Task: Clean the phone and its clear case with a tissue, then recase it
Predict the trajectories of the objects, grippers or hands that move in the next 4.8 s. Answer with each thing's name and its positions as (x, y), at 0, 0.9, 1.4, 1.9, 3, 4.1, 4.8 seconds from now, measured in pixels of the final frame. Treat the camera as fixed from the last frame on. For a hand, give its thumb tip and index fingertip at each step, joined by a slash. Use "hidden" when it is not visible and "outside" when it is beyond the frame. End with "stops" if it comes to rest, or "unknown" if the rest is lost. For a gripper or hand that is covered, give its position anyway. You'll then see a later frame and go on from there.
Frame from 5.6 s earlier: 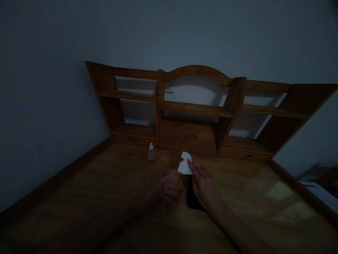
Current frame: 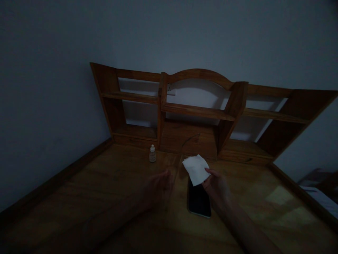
white tissue: (196, 169) (183, 170) (185, 167) (179, 174) (173, 183) (173, 202) (183, 212)
clear phone case: (178, 185) hidden hidden (177, 194) (176, 187) stops
right hand: (206, 168)/(198, 166) (191, 185)/(182, 170) (193, 183)/(185, 167) (186, 192)/(175, 177) (180, 203)/(168, 191) (182, 203)/(174, 211) (186, 205)/(189, 221)

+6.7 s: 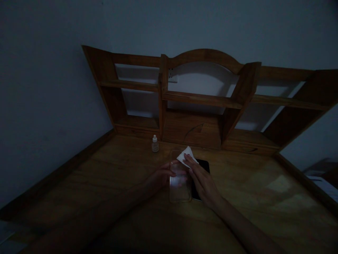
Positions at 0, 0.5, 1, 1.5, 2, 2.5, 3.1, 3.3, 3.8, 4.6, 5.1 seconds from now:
white tissue: (187, 157) (183, 163) (179, 177) (181, 170) (185, 161) (192, 157) (191, 161) (191, 160) (183, 167) (187, 164) (185, 165)
clear phone case: (181, 176) (178, 171) (177, 164) (176, 161) (179, 171) (180, 180) (180, 183) (179, 180) (177, 165) (178, 173) (178, 172)
left hand: (176, 175)/(181, 162) (172, 168)/(175, 155) (169, 162)/(175, 154) (169, 157)/(178, 158) (173, 160)/(181, 168) (178, 167)/(185, 175) (178, 167)/(186, 177) (177, 165)/(185, 174) (172, 162)/(176, 162) (174, 163)/(183, 170) (174, 163)/(183, 170)
right hand: (192, 172)/(184, 161) (187, 178)/(178, 169) (187, 182)/(177, 178) (189, 181)/(178, 174) (192, 177)/(182, 168) (196, 170)/(190, 157) (194, 171)/(190, 156) (193, 172)/(188, 157) (185, 181)/(179, 165) (188, 175)/(182, 162) (188, 176)/(182, 163)

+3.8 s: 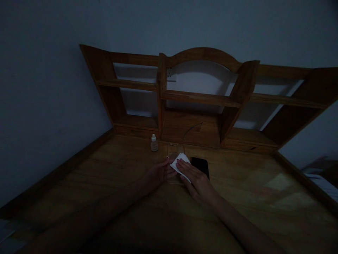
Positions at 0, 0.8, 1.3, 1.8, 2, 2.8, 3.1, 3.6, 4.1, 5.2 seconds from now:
white tissue: (181, 165) (185, 163) (183, 164) (183, 162) (181, 165) (180, 167) (178, 170) (178, 175) (180, 181) (179, 183)
clear phone case: (175, 164) (176, 171) (176, 171) (178, 169) (178, 168) (178, 171) (178, 169) stops
left hand: (171, 161)/(175, 161) (173, 161)/(181, 169) (173, 162)/(181, 168) unknown
right hand: (183, 179)/(177, 164) (186, 173)/(181, 160) (186, 175)/(180, 161) (184, 177)/(178, 161) (181, 179)/(175, 164) (181, 181)/(174, 166) (180, 185)/(171, 170) (181, 189)/(170, 179) (185, 183)/(179, 190) (181, 197)/(172, 196)

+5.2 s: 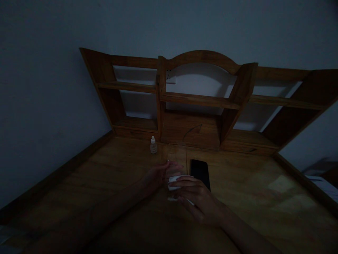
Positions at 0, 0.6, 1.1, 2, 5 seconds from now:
white tissue: (178, 187) (184, 186) (205, 158) (189, 172) (188, 166)
clear phone case: (177, 169) (173, 162) (180, 181) (173, 166) hidden
left hand: (170, 163)/(176, 165) (169, 162)/(173, 163) (177, 173)/(180, 176) (171, 164)/(174, 165) unknown
right hand: (181, 201)/(172, 200) (188, 190)/(180, 187) (215, 159)/(206, 156) (192, 173)/(185, 175) (193, 174)/(185, 162)

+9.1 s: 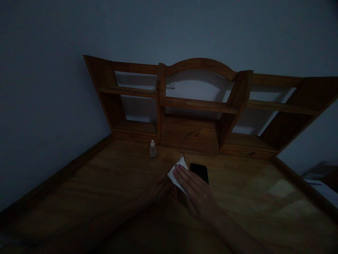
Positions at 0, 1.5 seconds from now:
white tissue: (178, 174) (187, 170)
right hand: (187, 192)/(176, 173) (190, 180)/(183, 169)

